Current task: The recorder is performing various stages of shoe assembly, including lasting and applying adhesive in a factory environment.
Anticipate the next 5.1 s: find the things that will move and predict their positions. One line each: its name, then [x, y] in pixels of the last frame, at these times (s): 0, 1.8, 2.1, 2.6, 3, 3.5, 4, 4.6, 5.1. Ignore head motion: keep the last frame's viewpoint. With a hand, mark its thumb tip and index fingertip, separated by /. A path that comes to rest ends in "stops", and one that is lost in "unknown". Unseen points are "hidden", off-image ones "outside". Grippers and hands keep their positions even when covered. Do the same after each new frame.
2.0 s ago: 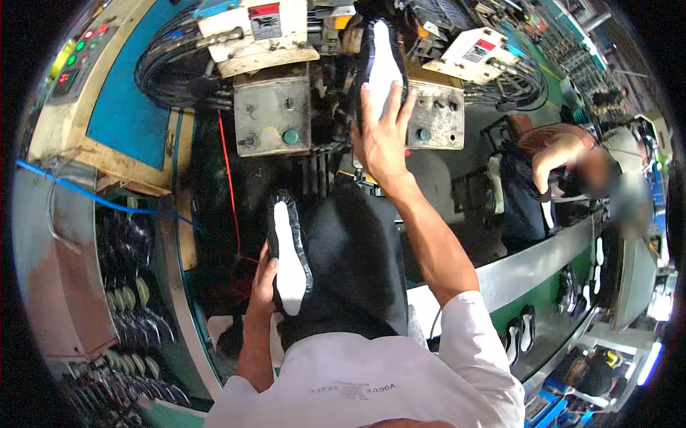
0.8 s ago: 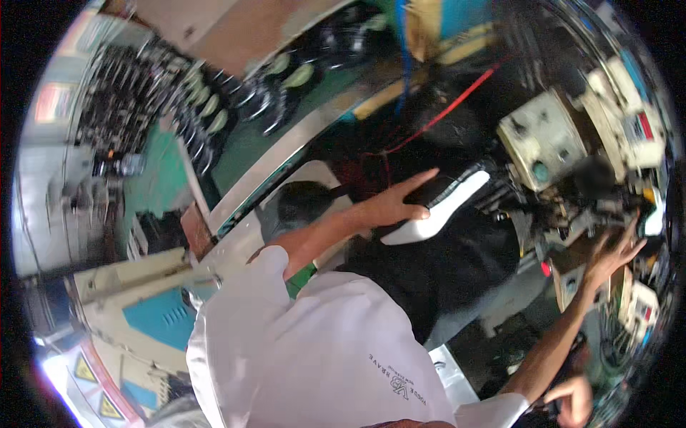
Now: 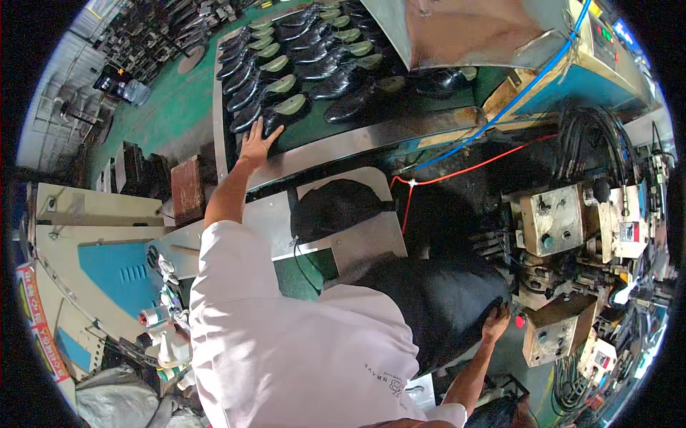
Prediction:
black shoe with white insole: hidden [296, 354] [312, 378] [348, 407] [453, 390] [475, 356] [468, 346] [475, 343] [474, 360]
left hand: [259, 150]/[282, 124] [447, 354]/[447, 358] [446, 353]/[446, 357] [444, 377]/[450, 382] [481, 397]/[496, 394] [513, 341]/[522, 343] [505, 324]/[515, 328] [504, 315]/[515, 326] [468, 377]/[510, 378]
right hand: [495, 307]/[504, 302] [297, 342]/[283, 359] [317, 376]/[300, 384] [350, 408]/[338, 410] [443, 386]/[446, 392] [461, 358]/[473, 360] [457, 350]/[470, 353] [460, 349]/[479, 352] [455, 343]/[487, 362]

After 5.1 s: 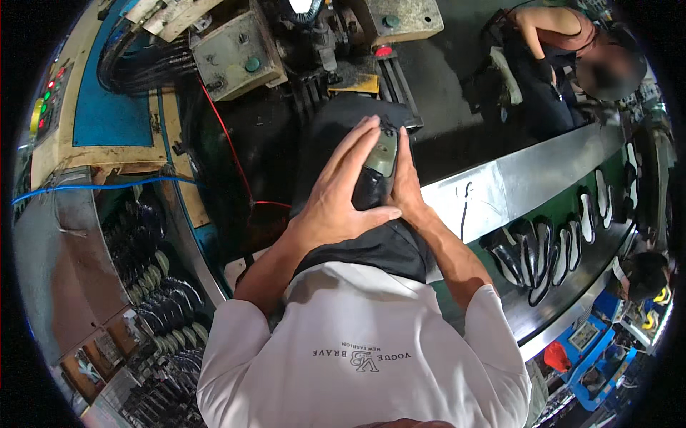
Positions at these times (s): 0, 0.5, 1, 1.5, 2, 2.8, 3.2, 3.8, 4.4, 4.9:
black shoe with white insole: [302, 9] [302, 9] [302, 9] [302, 9] [302, 9] [302, 9] [302, 9] [302, 9] outside [264, 131]
black shoe with white insole: [375, 171] [380, 159] [375, 181] [377, 176] [384, 186] [391, 193] [394, 183] [366, 128] outside outside
left hand: [384, 200]/[380, 128] [389, 183]/[393, 130] [350, 103]/[387, 109] [373, 113]/[389, 109] [381, 126]/[390, 107] [388, 130]/[391, 107] [397, 120]/[407, 115] [336, 95]/[346, 97] outside [247, 144]/[262, 128]
right hand: [373, 179]/[399, 128] [375, 175]/[408, 121] [403, 140]/[402, 109] [375, 119]/[372, 109] [386, 118]/[380, 111] [389, 117]/[379, 115] [402, 127]/[389, 118] [380, 200]/[363, 163] [343, 32]/outside [289, 11]/outside

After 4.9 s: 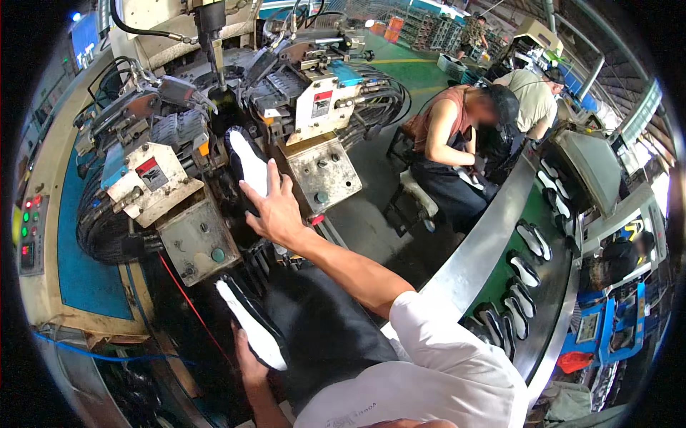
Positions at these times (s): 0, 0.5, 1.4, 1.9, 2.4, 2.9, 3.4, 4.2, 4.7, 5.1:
black shoe with white insole: [253, 323] [284, 336] [266, 345] outside outside outside hidden hidden hidden hidden
black shoe with white insole: [249, 166] [235, 182] [209, 134] [214, 161] stops
black shoe with white insole: [451, 368] [451, 368] [451, 368] [451, 368] [451, 368] [451, 368] [451, 368] [456, 377] [412, 343] [346, 341]
left hand: [236, 331]/[242, 315] [278, 339]/[264, 324] [275, 350]/[250, 339] outside outside [242, 409]/[226, 403] [322, 323]/[326, 316] [335, 319]/[339, 312] [402, 308]/[407, 290] [308, 318]/[308, 302]
right hand: [251, 216]/[243, 182] [254, 224]/[243, 194] [244, 128]/[237, 105] [298, 286]/[287, 272] [296, 285]/[288, 275] [322, 286]/[312, 271] [485, 365]/[488, 365] [438, 393]/[456, 382] [406, 350]/[420, 321] [351, 352]/[352, 318]

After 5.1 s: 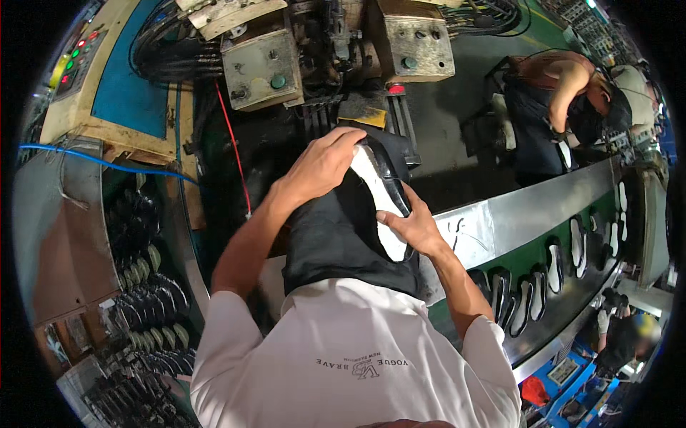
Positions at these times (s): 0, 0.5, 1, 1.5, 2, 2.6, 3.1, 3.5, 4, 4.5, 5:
black shoe with white insole: [382, 199] [368, 206] [368, 160] [379, 197] [376, 185] [387, 215] [390, 217] [393, 222] [387, 222] [385, 224] [378, 209]
left hand: [353, 151]/[361, 132] [342, 160]/[355, 144] [329, 156]/[348, 131] [390, 217]/[402, 164] [357, 123]/[393, 119] [388, 148]/[402, 152] [391, 156]/[406, 147] [403, 166]/[411, 148] [399, 170]/[402, 147] [401, 157]/[410, 156] [370, 146]/[378, 143]
right hand: [380, 217]/[398, 184] [366, 222]/[384, 192] [374, 204]/[405, 150] [381, 198]/[409, 160] [376, 223]/[401, 175] [393, 150]/[384, 139] [395, 156]/[389, 149] [405, 154]/[395, 149] [403, 152]/[392, 149] [402, 165]/[397, 154] [376, 210]/[402, 171]

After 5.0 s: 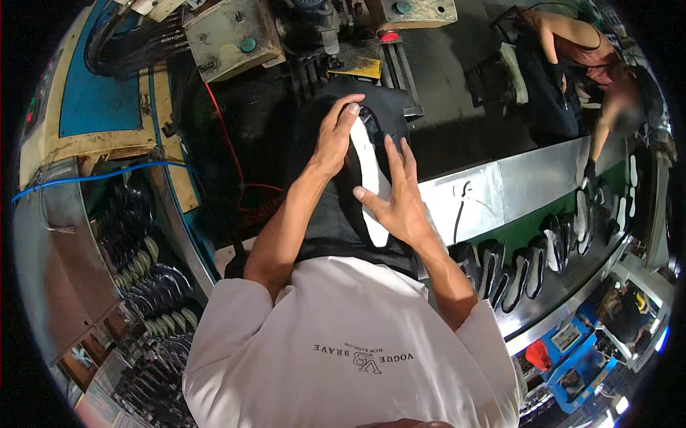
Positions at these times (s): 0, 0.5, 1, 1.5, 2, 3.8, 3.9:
black shoe with white insole: outside outside outside hidden [147, 8] [201, 182] [185, 201]
black shoe with white insole: [370, 177] [380, 190] [373, 140] [404, 11] hidden outside outside
left hand: [355, 109]/[365, 103] [363, 117]/[374, 109] [337, 93]/[349, 92] outside [221, 91]/[229, 68] [244, 201]/[226, 179] [238, 211]/[212, 193]
right hand: [364, 185]/[393, 137] [368, 126]/[366, 115] [373, 201]/[362, 162] [390, 77]/[391, 31] outside outside outside

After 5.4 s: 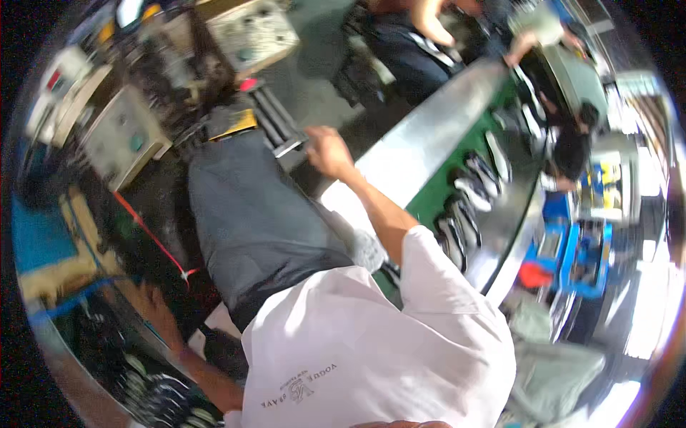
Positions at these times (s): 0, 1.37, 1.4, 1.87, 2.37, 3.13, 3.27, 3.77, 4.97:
black shoe with white insole: hidden [397, 266] [397, 261] [439, 207] [419, 212] [282, 173] [263, 161] [261, 194] [272, 207]
black shoe with white insole: hidden [413, 249] [415, 248] [449, 232] stops
black shoe with white insole: hidden [442, 264] [443, 264] [458, 255] stops
left hand: [156, 302]/[144, 292] [265, 217]/[271, 203] [268, 217]/[274, 203] [280, 219]/[285, 203] [347, 171]/[351, 153] [244, 162]/[247, 135] [221, 177]/[227, 147] [272, 217]/[255, 163] [227, 150]/[257, 141]
right hand: [307, 150]/[303, 134] [402, 287]/[424, 286] [404, 283]/[426, 283] [427, 215]/[442, 225] [416, 221]/[420, 225] [305, 214]/[312, 168] [287, 205]/[297, 144] [267, 208]/[278, 155] [286, 209]/[291, 168]

